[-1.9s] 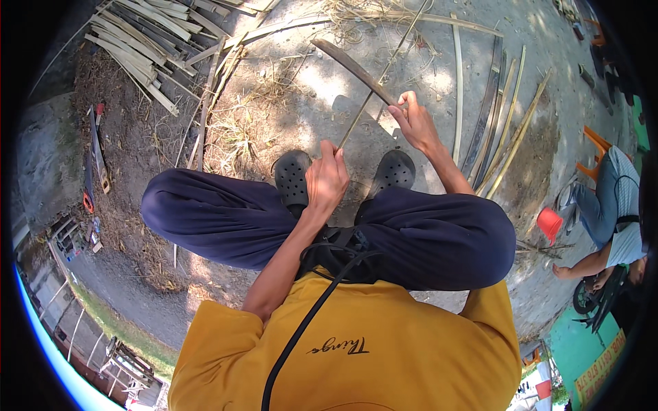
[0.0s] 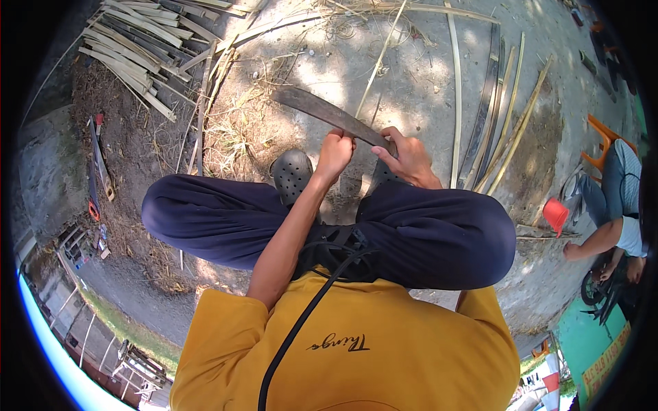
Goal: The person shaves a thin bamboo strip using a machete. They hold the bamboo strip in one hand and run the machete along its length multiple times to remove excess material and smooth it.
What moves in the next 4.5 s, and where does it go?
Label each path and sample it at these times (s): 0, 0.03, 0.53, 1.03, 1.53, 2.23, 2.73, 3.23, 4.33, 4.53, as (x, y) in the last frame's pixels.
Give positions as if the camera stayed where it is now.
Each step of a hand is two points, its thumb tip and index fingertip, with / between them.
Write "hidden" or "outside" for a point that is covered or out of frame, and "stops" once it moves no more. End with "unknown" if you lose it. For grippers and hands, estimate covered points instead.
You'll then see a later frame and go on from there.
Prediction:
machete: (344, 121) (344, 121) (348, 112) (355, 97) (358, 79) (362, 75) (353, 68) (347, 78) (343, 82) (387, 30)
thin bamboo strip: (374, 72) (374, 72) (378, 70) (377, 71) (370, 70) (379, 57) (373, 56) (372, 54) (355, 65) (351, 73)
left hand: (349, 127)/(355, 139) (349, 128)/(354, 140) (349, 127)/(349, 136) (346, 134)/(344, 139) (339, 136)/(335, 140) (334, 138)/(331, 142) (331, 137)/(326, 142) (321, 142)/(317, 144) (295, 164)/(290, 167) (285, 185)/(280, 184)
right hand: (374, 146)/(387, 125) (372, 145)/(384, 127) (377, 128)/(390, 130) (380, 116)/(395, 121) (380, 101)/(397, 113) (386, 97)/(403, 108) (381, 92)/(400, 105) (377, 94)/(394, 104) (373, 93)/(396, 102) (412, 58)/(419, 69)

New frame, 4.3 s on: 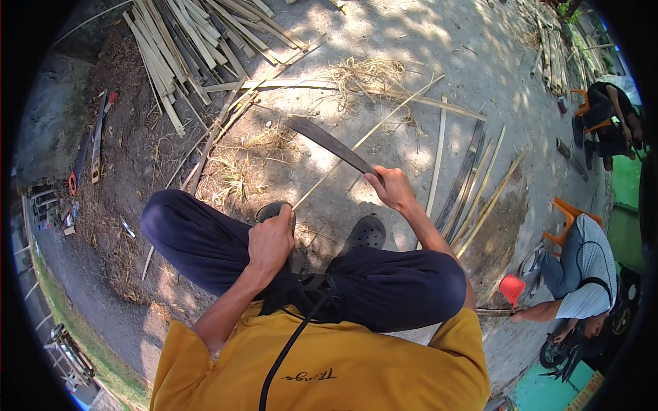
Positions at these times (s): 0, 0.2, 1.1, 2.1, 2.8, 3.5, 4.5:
machete: (343, 153) (390, 115) (331, 192) (355, 147) (354, 138) (349, 139) (323, 175)
left hand: (290, 214)/(285, 216) (276, 229)/(272, 228) (295, 186)/(294, 191) (305, 192)/(302, 190) (302, 198)/(304, 201) (299, 202)/(303, 209) (297, 205)/(300, 212)
right hand: (367, 169)/(383, 179) (404, 144)/(407, 153) (363, 216)/(368, 198) (374, 178)/(378, 179) (369, 172)/(374, 173) (367, 171)/(371, 173) (346, 197)/(349, 190)

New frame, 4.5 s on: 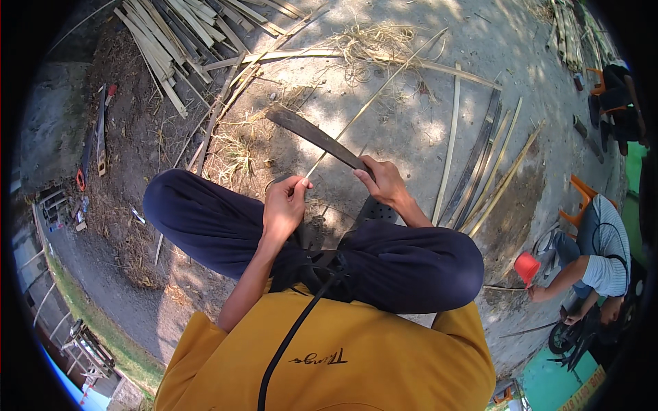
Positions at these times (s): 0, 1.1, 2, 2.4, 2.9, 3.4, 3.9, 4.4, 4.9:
machete: (331, 146) (368, 104) (412, 110) (435, 169) (411, 166) (357, 124) (337, 130) (353, 113) (378, 87)
thin bamboo strip: (365, 107) (364, 113) (358, 104) (364, 94) (362, 99) (352, 129) (348, 130) (344, 136) (340, 142)
left hand: (304, 178)/(308, 186) (301, 181)/(304, 188) (295, 181)/(286, 185) (325, 132)/(308, 122) (340, 114)/(331, 109) (345, 137)/(351, 149) (338, 141)/(342, 146) (336, 145)/(334, 149) (330, 152)/(327, 158)
right hand: (356, 168)/(359, 161) (383, 132)/(391, 139) (412, 148)/(409, 140) (426, 198)/(428, 190) (417, 196)/(427, 183) (373, 153)/(378, 142) (357, 148)/(366, 144) (368, 132)/(378, 130) (390, 115)/(399, 116)

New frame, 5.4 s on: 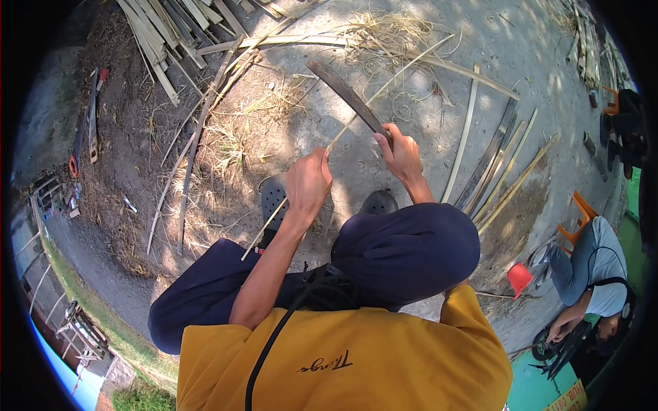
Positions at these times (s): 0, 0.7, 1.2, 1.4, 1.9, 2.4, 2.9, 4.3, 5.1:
machete: (359, 106) (353, 117) (370, 102) (340, 132) (367, 100) (373, 87) (361, 103) (496, 76) (294, 117)
thin bamboo strip: (338, 137) (340, 144) (335, 143) (331, 148) (326, 151) (315, 153) (313, 156) (183, 101) (310, 67)
left hand: (327, 150)/(324, 157) (330, 158)/(329, 171) (320, 161)/(320, 172) (321, 158)/(320, 166) (315, 166)/(309, 172) (300, 172)/(294, 180) (296, 178)/(291, 182) (139, 133)/(140, 149) (285, 121)/(293, 131)
right hand: (374, 133)/(382, 129) (373, 143)/(381, 135) (385, 131)/(392, 124) (370, 153)/(379, 142) (390, 132)/(397, 123) (392, 120)/(397, 113) (384, 132)/(392, 122) (493, 96)/(473, 88) (313, 126)/(328, 115)

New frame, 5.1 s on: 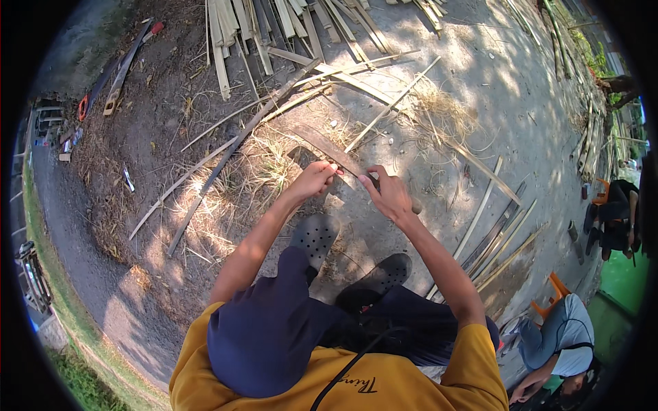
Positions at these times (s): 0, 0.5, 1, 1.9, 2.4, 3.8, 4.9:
machete: (344, 160) (362, 127) (355, 134) (370, 125) (319, 160) (372, 130) (377, 122)
thin bamboo strip: (375, 120) (381, 122) (370, 125) (369, 138) (370, 130) (366, 140) (346, 149)
left hand: (335, 162)/(338, 174) (330, 178)/(330, 188) (321, 179)/(319, 189) (313, 193)/(311, 205) (325, 175)/(326, 189) (308, 197)/(305, 212) (288, 219)/(287, 232)
right hand: (363, 176)/(374, 169) (376, 152)/(384, 154) (372, 163)/(381, 161) (388, 150)/(397, 149) (342, 185)/(353, 175) (381, 161)/(391, 157) (396, 145)/(405, 144)

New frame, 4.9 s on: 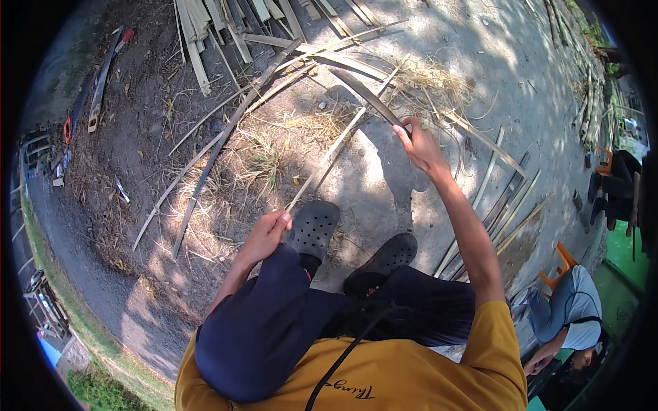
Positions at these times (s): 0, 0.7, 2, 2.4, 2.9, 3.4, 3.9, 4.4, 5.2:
machete: (375, 102) (394, 115) (348, 136) (338, 152) (326, 154) (337, 132) (357, 105) (349, 123) (350, 112)
thin bamboo strip: (344, 134) (342, 117) (340, 140) (342, 143) (332, 146) (331, 152) (322, 171) (321, 172) (315, 170)
left hand: (289, 212)/(290, 225) (323, 144)/(308, 133) (327, 150)/(331, 155) (330, 158)/(334, 169) (323, 160)/(324, 172) (319, 171)/(319, 184) (307, 189)/(305, 202) (308, 192)/(308, 206) (301, 184)/(299, 197)
right hand: (397, 125)/(406, 123) (403, 143)/(400, 136) (369, 167)/(375, 149) (357, 174)/(366, 166) (347, 174)/(360, 177) (356, 149)/(369, 155) (371, 128)/(383, 141) (364, 146)/(377, 161) (367, 140)/(373, 152)

